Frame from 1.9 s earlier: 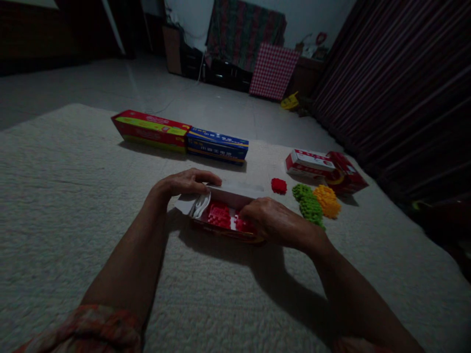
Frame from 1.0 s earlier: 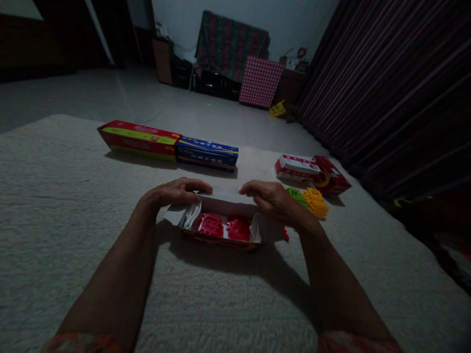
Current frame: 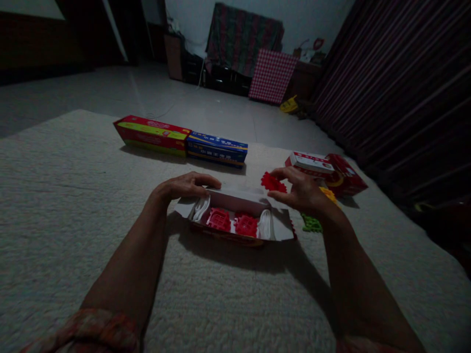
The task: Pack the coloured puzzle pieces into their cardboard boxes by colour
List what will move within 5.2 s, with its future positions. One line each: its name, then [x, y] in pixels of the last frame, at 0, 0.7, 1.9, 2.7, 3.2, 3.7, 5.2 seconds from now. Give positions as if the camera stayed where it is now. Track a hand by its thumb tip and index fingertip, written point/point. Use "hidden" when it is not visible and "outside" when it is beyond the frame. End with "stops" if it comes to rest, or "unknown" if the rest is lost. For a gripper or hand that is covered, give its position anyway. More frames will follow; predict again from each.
solid red square puzzle piece: [273, 183] [224, 211] [219, 218] stops
solid red square puzzle piece: hidden [274, 188] [277, 188] [251, 210] [247, 217] [246, 223] [247, 225]
hollow red square puzzle piece: hidden hidden hidden [279, 190] [279, 190] [279, 190] [254, 192]
right hand: [270, 191]/[268, 179] [225, 222]/[217, 208] [284, 193]/[277, 184] [255, 223]/[251, 208] [249, 227]/[246, 212] [255, 233]/[251, 219] [259, 204]/[252, 186]

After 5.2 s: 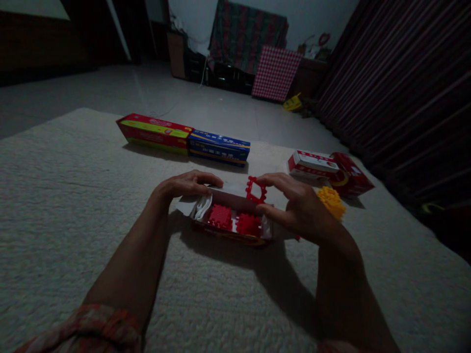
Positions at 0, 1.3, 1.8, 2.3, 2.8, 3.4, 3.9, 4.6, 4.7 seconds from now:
hollow red square puzzle piece: [256, 190] [220, 214] stops
red toothed puzzle piece: [295, 229] [295, 229] [295, 229] [297, 225] [298, 220] [243, 216] stops
right hand: [262, 203]/[255, 185] [236, 217]/[231, 222] [309, 228]/[301, 216] [290, 230]/[284, 226] [299, 224]/[295, 221] [246, 224]/[239, 215] [254, 225]/[250, 217] [249, 224]/[246, 217] [247, 225]/[244, 216]

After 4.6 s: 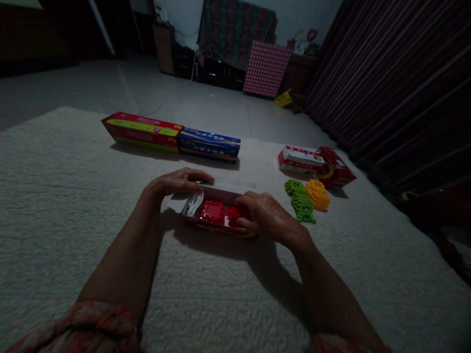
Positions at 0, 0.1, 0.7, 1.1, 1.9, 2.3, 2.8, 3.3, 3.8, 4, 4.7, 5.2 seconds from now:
left hand: [203, 191]/[214, 184] [203, 192]/[214, 184] [202, 192]/[213, 183] [203, 192]/[213, 182] [179, 184]/[177, 175] [201, 193]/[198, 177] [201, 198]/[200, 169] [202, 198]/[201, 188] [200, 199]/[199, 192] [186, 197]/[193, 184] [190, 208]/[200, 187] [188, 209]/[200, 187]
right hand: [239, 218]/[237, 211] [238, 219]/[235, 211] [245, 221]/[244, 218] [247, 211]/[245, 213] [292, 210]/[277, 200] [274, 220]/[264, 201] [261, 217]/[255, 204] [260, 220]/[265, 194] [258, 222]/[257, 207] [256, 222]/[255, 210] [256, 224]/[253, 217] [256, 227]/[247, 220]

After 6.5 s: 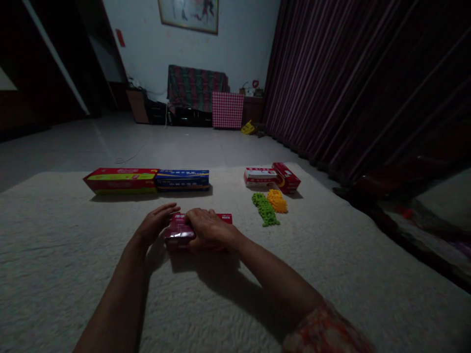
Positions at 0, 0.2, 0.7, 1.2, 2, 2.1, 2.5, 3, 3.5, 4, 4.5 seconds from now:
red cardboard box with yellow swirl: [197, 230] [215, 217] [234, 187] [232, 185] [228, 184] stops
left hand: [177, 210]/[178, 205] [182, 200]/[180, 197] [194, 207]/[193, 201] [195, 208]/[195, 203] stops
right hand: [190, 244]/[186, 225] [210, 223]/[207, 206] [230, 194]/[224, 181] [229, 192]/[221, 179] [232, 190]/[223, 177] [232, 190]/[223, 177] [233, 187]/[223, 174] [230, 187]/[224, 174] [228, 186]/[223, 174] [228, 189]/[223, 174] [257, 176]/[254, 165]

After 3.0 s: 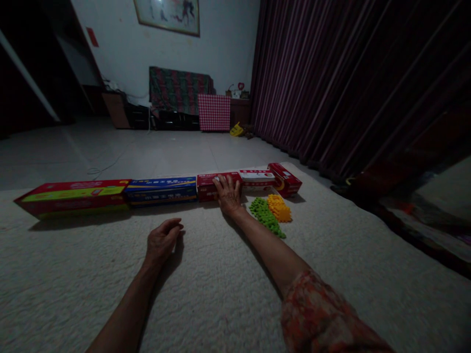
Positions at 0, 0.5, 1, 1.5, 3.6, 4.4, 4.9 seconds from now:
red cardboard box with yellow swirl: [284, 179] [284, 179] [284, 179] [284, 179] [207, 253] stops
left hand: [180, 227]/[180, 220] [181, 227]/[180, 221] [181, 227]/[181, 221] [181, 227]/[181, 221] [164, 257]/[166, 236] [176, 269]/[168, 232] [177, 267]/[169, 231]
right hand: [222, 195]/[213, 180] [220, 194]/[213, 180] [219, 198]/[212, 181] [253, 180]/[249, 168] [237, 258]/[234, 229] [240, 258]/[233, 224] [219, 258]/[207, 248]

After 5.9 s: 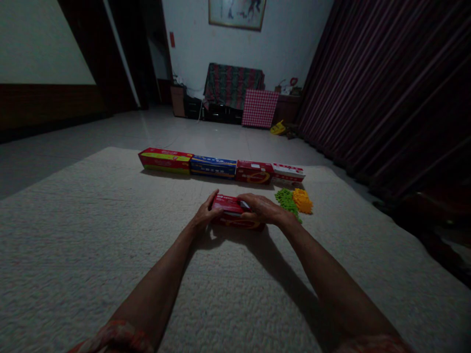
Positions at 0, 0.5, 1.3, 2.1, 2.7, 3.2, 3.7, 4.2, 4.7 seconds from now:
left hand: [223, 208]/[218, 190] [223, 210]/[218, 189] [223, 209]/[217, 189] [219, 209]/[222, 195] [213, 206]/[217, 190] [213, 209]/[217, 189] [214, 208]/[217, 187] [219, 211]/[221, 195] [218, 199]/[220, 194]
right hand: [243, 216]/[234, 202] [238, 212]/[232, 206] [231, 207]/[225, 202] [256, 211]/[250, 204] [259, 206]/[251, 198] [259, 199]/[253, 194] [257, 197]/[258, 198] [256, 200]/[258, 202] [255, 192]/[255, 199]

